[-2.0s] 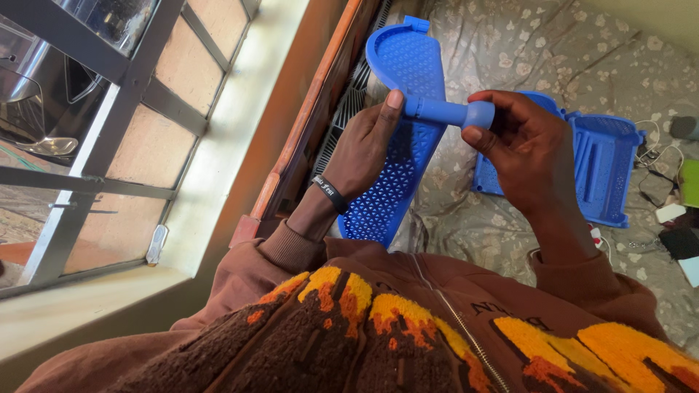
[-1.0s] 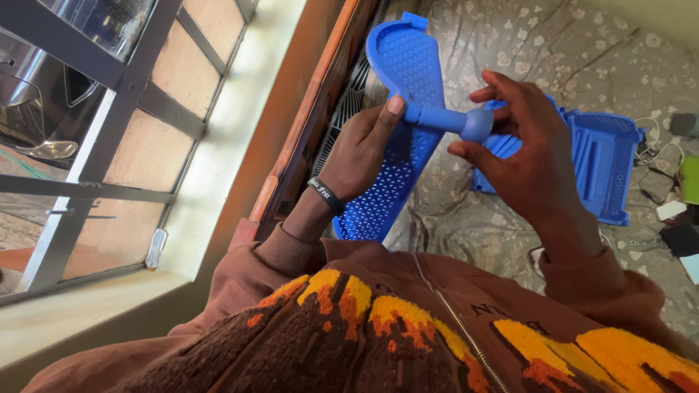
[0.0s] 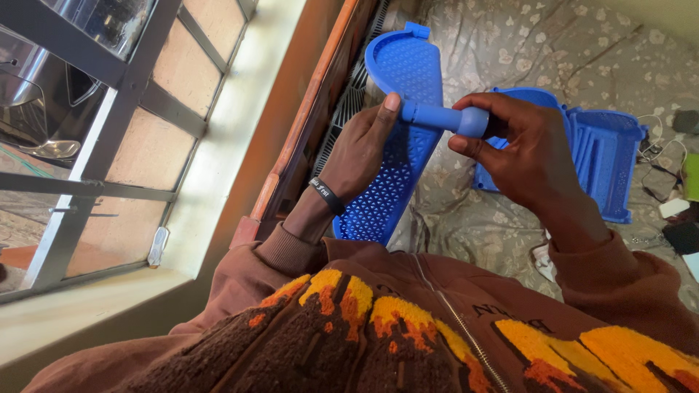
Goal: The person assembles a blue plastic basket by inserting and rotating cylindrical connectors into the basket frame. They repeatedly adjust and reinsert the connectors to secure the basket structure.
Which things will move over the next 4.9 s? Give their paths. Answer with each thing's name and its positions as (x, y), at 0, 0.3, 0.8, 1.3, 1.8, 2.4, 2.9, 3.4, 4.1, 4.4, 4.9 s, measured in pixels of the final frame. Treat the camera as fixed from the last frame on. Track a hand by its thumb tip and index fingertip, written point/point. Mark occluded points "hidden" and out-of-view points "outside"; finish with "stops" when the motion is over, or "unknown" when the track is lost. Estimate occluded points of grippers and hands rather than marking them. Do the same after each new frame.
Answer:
left hand: (394, 96)/(391, 139) (394, 96)/(388, 141) (404, 101)/(404, 132) (398, 97)/(410, 125) (404, 101)/(418, 125) (408, 105)/(412, 135) (392, 97)/(409, 139) (394, 97)/(416, 138) (405, 106)/(422, 126) (399, 97)/(411, 134) (396, 88)/(388, 142)
right hand: (451, 144)/(459, 111) (456, 141)/(457, 116) (475, 117)/(459, 127) (441, 138)/(470, 101) (456, 130)/(460, 111) (476, 107)/(460, 128) (449, 124)/(468, 111) (468, 97)/(466, 119) (471, 101)/(461, 127) (442, 127)/(467, 106) (470, 95)/(459, 124)

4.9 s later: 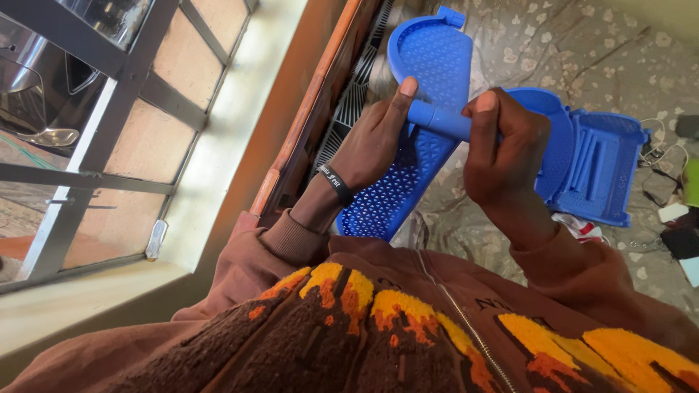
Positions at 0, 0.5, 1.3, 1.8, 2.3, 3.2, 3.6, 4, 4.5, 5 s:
blue perforated plastic basket: (416, 133) (421, 137) (411, 131) (414, 138) (414, 139) (400, 96) (404, 107) (407, 117) stops
blue cylindrical connector leg: (462, 127) (463, 129) (455, 128) (446, 132) (450, 128) (451, 71) (437, 76) (440, 88) (443, 92) (448, 94)
left hand: (407, 83)/(396, 138) (412, 86)/(393, 138) (390, 71)/(388, 122) (398, 100)/(394, 104) (401, 99)/(398, 98) (431, 114)/(419, 61) (435, 104)/(377, 27) (430, 118)/(384, 21) (433, 131)/(402, 29) (433, 131)/(408, 28)
right hand: (484, 93)/(470, 122) (490, 103)/(462, 116) (428, 141)/(458, 105) (466, 112)/(464, 128) (476, 108)/(466, 128) (428, 84)/(453, 51) (409, 94)/(436, 58) (412, 94)/(441, 60) (418, 94)/(449, 77) (420, 94)/(448, 79)

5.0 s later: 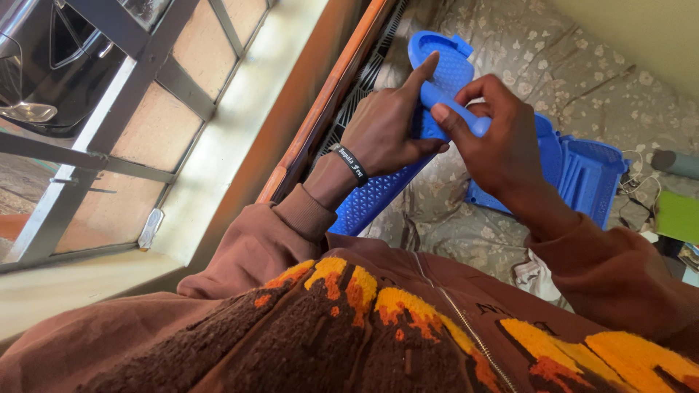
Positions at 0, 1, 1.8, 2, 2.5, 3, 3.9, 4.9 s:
blue perforated plastic basket: (417, 133) (420, 127) (411, 120) (410, 120) (420, 126) (424, 120) (424, 94) (401, 105)
blue cylindrical connector leg: (459, 112) (463, 105) (451, 99) (450, 104) (465, 107) (471, 107) (480, 97) (426, 27)
left hand: (439, 147)/(425, 49) (453, 140)/(447, 62) (439, 127)/(420, 28) (438, 126)/(411, 17) (453, 136)/(456, 59) (450, 139)/(456, 58) (470, 123)/(458, 64) (384, 48)/(401, 15)
right hand: (433, 110)/(460, 99) (486, 83)/(477, 105) (435, 105)/(462, 81) (429, 118)/(451, 85) (444, 103)/(475, 86) (446, 97)/(481, 90) (521, 76)/(504, 96) (503, 66)/(456, 90)

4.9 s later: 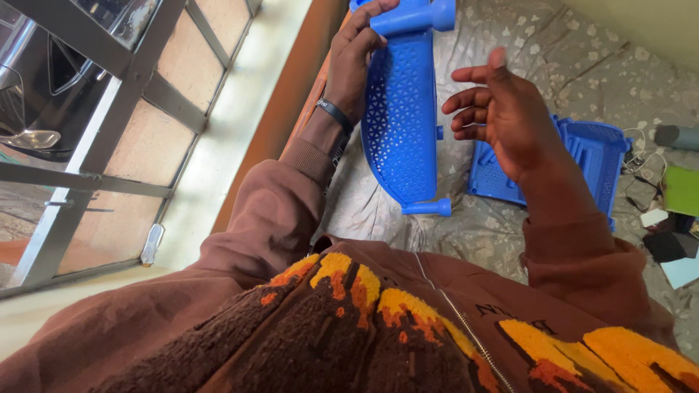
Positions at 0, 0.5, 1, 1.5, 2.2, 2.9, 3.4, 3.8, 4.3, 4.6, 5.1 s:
blue perforated plastic basket: (401, 98) (416, 102) (419, 97) (416, 102) (419, 101) (457, 91) (427, 134) (450, 132) (480, 140) (504, 140) (521, 138)
blue cylindrical connector leg: (424, 16) (462, 60) (465, 74) (459, 79) (454, 136) (457, 184) (455, 221) (459, 220) (477, 228) (508, 230) (534, 211)
left hand: (381, 41)/(397, 5) (423, 57)/(435, 28) (431, 62)/(447, 33) (418, 55)/(418, 17) (409, 66)/(407, 47) (440, 114)/(445, 83) (446, 74)/(451, 73) (470, 108)/(476, 97) (499, 142)/(499, 137) (522, 146)/(516, 146) (539, 134)/(537, 133)
right hand: (503, 53)/(456, 80) (492, 54)/(472, 80) (489, 62)/(480, 90) (487, 78)/(473, 92) (481, 141)/(468, 137) (460, 135)/(462, 123) (442, 183)/(449, 155) (471, 165)/(478, 147) (518, 168)/(525, 150) (559, 182)/(557, 175) (540, 191)/(539, 192)

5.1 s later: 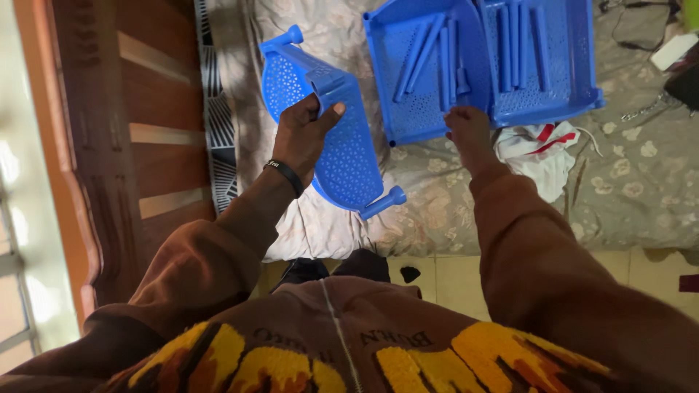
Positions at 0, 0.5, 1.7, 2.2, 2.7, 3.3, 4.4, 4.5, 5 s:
blue perforated plastic basket: (325, 126) (348, 95) (312, 151) (263, 171) (204, 188) (142, 222) (136, 226) (127, 225) (125, 227)
blue cylindrical connector leg: (386, 202) (405, 168) (373, 210) (339, 229) (286, 268) (229, 320) (216, 324) stops
blue cylindrical connector leg: (462, 77) (464, 77) (463, 137) (384, 131) (282, 171) (121, 156) (130, 148) (128, 145) (134, 135)
left hand: (341, 109)/(343, 104) (357, 84)/(361, 77) (282, 120)/(288, 115) (199, 127)/(221, 142) (108, 143)/(149, 181) (25, 185)/(90, 222) (35, 187)/(115, 206) (29, 191)/(115, 202) (21, 194)/(108, 191)
right hand: (444, 115)/(446, 113) (455, 85)/(460, 85) (458, 135)/(469, 129) (391, 143)/(406, 129) (280, 201)/(260, 171) (94, 219)/(53, 177) (106, 216)/(63, 162) (106, 213)/(62, 158) (118, 200)/(81, 144)

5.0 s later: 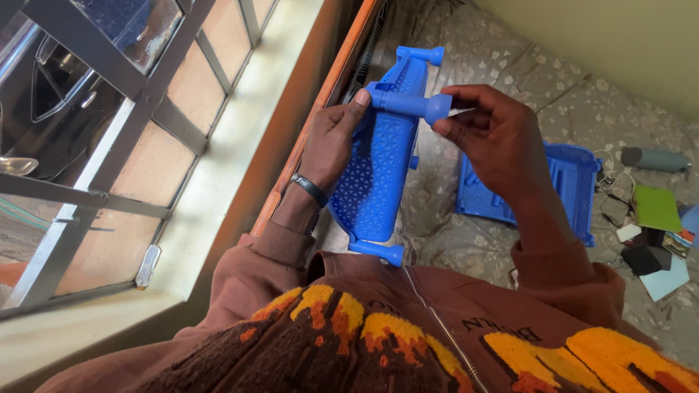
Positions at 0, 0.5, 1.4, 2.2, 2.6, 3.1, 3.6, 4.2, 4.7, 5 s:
blue perforated plastic basket: (378, 151) (378, 154) (380, 164) (384, 168) (384, 167) (388, 165) (385, 166) (385, 166) (387, 160) (386, 168)
blue cylindrical connector leg: (381, 251) (379, 254) (377, 261) stops
blue cylindrical connector leg: (418, 106) (419, 112) (420, 120) (426, 126) (429, 128) (429, 125) (431, 129) (433, 129) (429, 124) (428, 130)
left hand: (363, 96)/(377, 125) (366, 100)/(373, 136) (371, 104)/(366, 145) (379, 107)/(361, 148) (381, 110)/(368, 150) (381, 108)/(362, 148) (384, 110)/(367, 150) (386, 111)/(366, 150) (380, 109)/(362, 146) (379, 112)/(365, 150)
right hand: (436, 129)/(444, 93) (442, 118)/(439, 110) (426, 147)/(443, 107) (434, 141)/(449, 132) (434, 142)/(453, 123) (433, 151)/(455, 124) (439, 141)/(454, 121) (434, 138)/(453, 131) (433, 137)/(445, 126) (423, 152)/(447, 119)

